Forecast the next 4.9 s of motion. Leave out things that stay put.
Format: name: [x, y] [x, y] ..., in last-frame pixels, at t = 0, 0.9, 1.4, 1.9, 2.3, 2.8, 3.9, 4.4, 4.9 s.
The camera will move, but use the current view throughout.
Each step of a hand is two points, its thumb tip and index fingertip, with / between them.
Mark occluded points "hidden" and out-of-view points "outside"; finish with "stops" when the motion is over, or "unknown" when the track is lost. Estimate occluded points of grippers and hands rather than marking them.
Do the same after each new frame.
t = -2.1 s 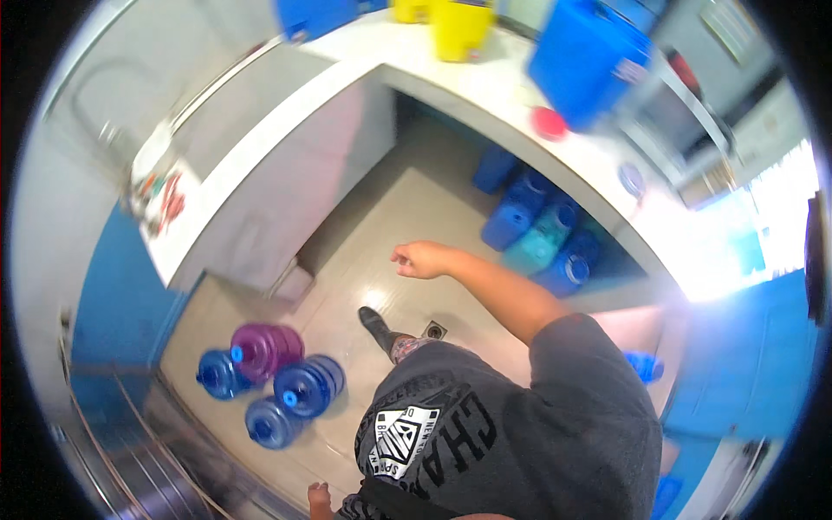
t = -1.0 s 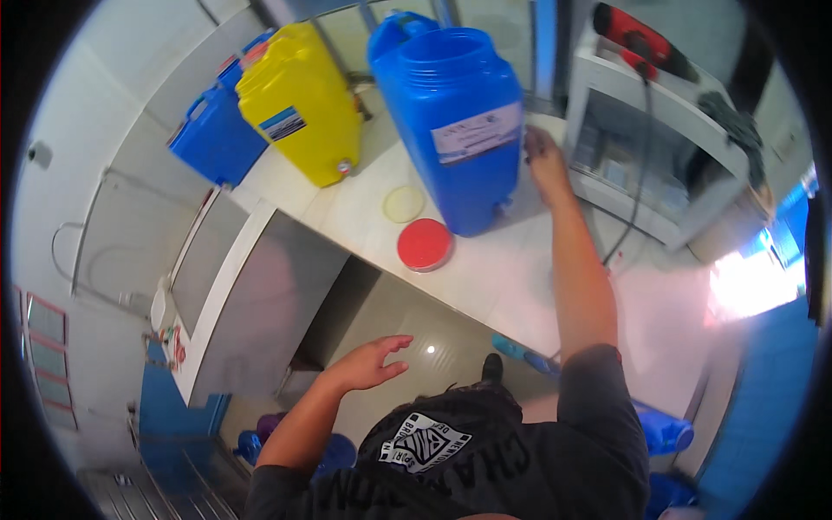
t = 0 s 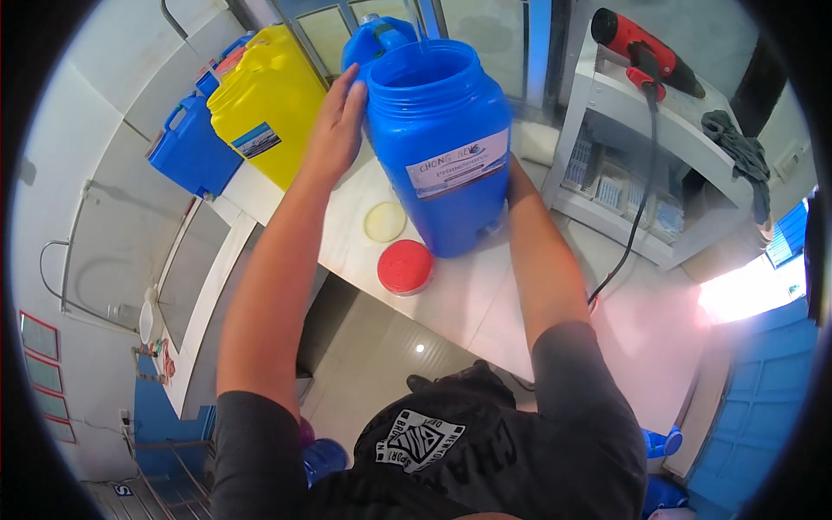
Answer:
gray cloth: [741, 153] [741, 153] [741, 153] [741, 153] [741, 153] [741, 153] [741, 153] [741, 153] [688, 158]
open yellow water jug: [266, 110] [266, 110] [278, 122] [309, 126] [309, 127] [293, 124] [277, 128] stops
yellow water jug with red cap: [222, 163] [222, 163] [222, 163] [222, 163] [251, 84] [267, 102] stops
left hand: [358, 92]/[361, 79] [286, 111]/[299, 99] [262, 59]/[268, 44] [273, 63]/[274, 56] [250, 86]/[251, 64] [271, 61]/[266, 50] [254, 67]/[249, 55] [247, 201]/[241, 189] [258, 326]/[252, 307]
right hand: [476, 139]/[464, 143] [533, 117]/[524, 120] [337, 128]/[340, 130] [350, 133]/[353, 141] [345, 137]/[349, 141] [335, 130]/[339, 136] [281, 169]/[295, 161] [640, 75]/[651, 70] [719, 143]/[728, 149]

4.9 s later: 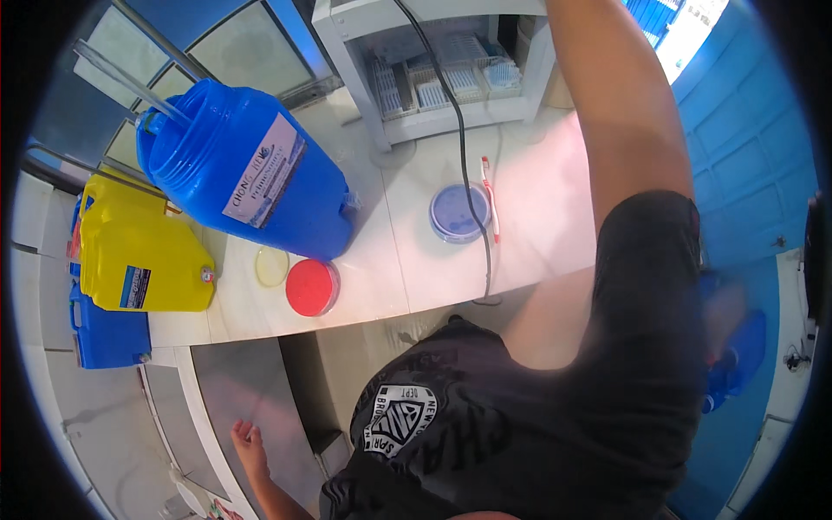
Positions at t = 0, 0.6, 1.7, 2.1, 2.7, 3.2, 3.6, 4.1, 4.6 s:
gray cloth: [450, 10] [264, 179] [304, 504] outside outside outside outside outside outside
red and white toothbrush: [490, 199] hidden [376, 187] [244, 466] outside outside [249, 514] stops
red and white toothbrush: hidden hidden outside outside outside outside stops
orange toothbrush: hidden hidden hidden hidden hidden [225, 456] [225, 456] [261, 441] [266, 437]
left hand: [255, 428]/[239, 417] [319, 349]/[225, 269] [291, 506]/[280, 509] outside outside outside outside outside outside
right hand: outside [396, 164]/[367, 109] [363, 221]/[365, 203] [245, 464]/[246, 459] [236, 512]/[236, 514] [244, 507]/[246, 507] [234, 503]/[234, 502] [257, 428]/[260, 427] [259, 426]/[262, 427]

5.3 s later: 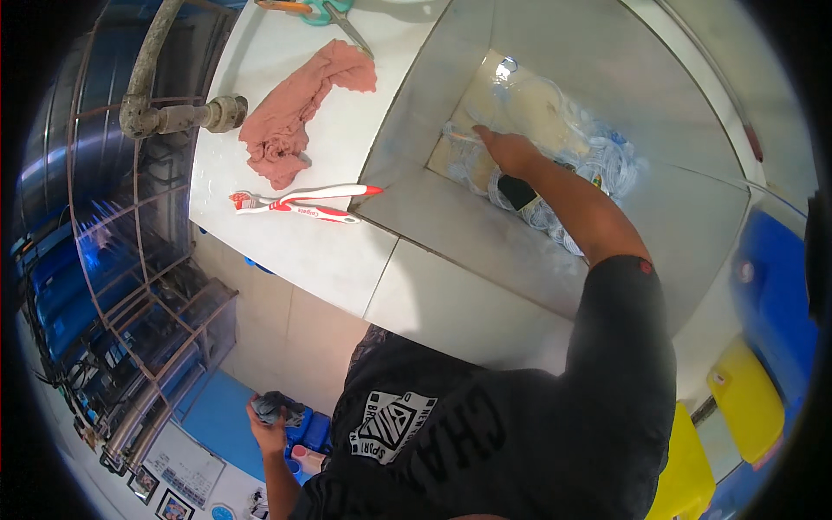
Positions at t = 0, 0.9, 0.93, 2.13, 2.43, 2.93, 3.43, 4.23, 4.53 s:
gray cloth: [276, 407] [227, 294] [224, 288] [224, 264] [392, 423] [492, 519] outside outside outside
orange toothbrush: [465, 136] [327, 117] [298, 132] [271, 122] [271, 122] hidden hidden hidden hidden
green and yellow sponge: [516, 192] [359, 195] [336, 193] [283, 174] stops
left hand: [283, 409]/[259, 395] [236, 307]/[213, 284] [231, 299]/[208, 274] [220, 281]/[217, 208] [357, 437]/[413, 367] [500, 490]/[514, 465] [497, 494]/[507, 486] [461, 494]/[473, 500] [456, 508]/[476, 509]
right hand: [491, 158]/[493, 146] [404, 161]/[399, 130] [362, 167]/[362, 142] [292, 277]/[315, 227] [389, 443]/[433, 429] outside outside outside outside

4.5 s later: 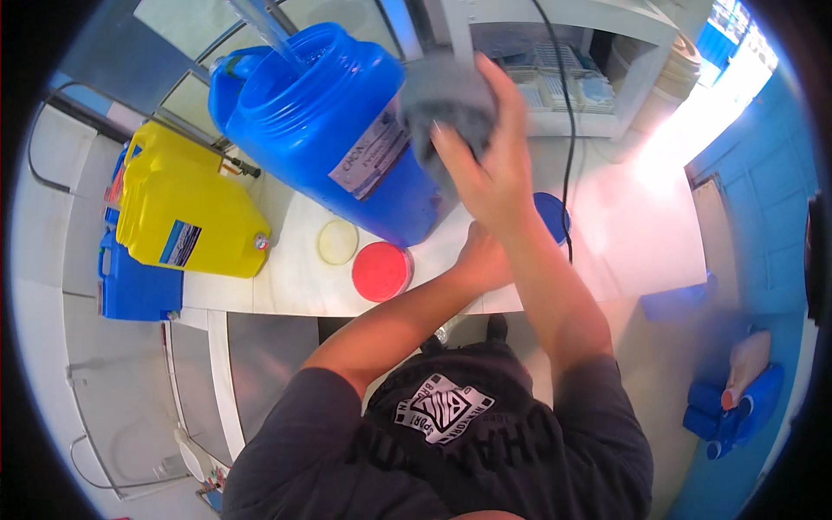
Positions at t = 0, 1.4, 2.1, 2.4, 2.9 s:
gray cloth: [447, 110] hidden hidden outside hidden
blue screw cap: [550, 218] [550, 218] [550, 218] [550, 218] [531, 222]
translucent white inner lid: hidden [262, 343] [118, 196] [246, 78] hidden
left hand: [539, 264]/[531, 211] [315, 372]/[275, 310] [203, 254]/[182, 126] [302, 93]/[305, 22] [351, 30]/[340, 20]
right hand: [440, 135]/[477, 67] [377, 79]/[368, 80] [423, 116]/[424, 106] outside [513, 231]/[531, 178]

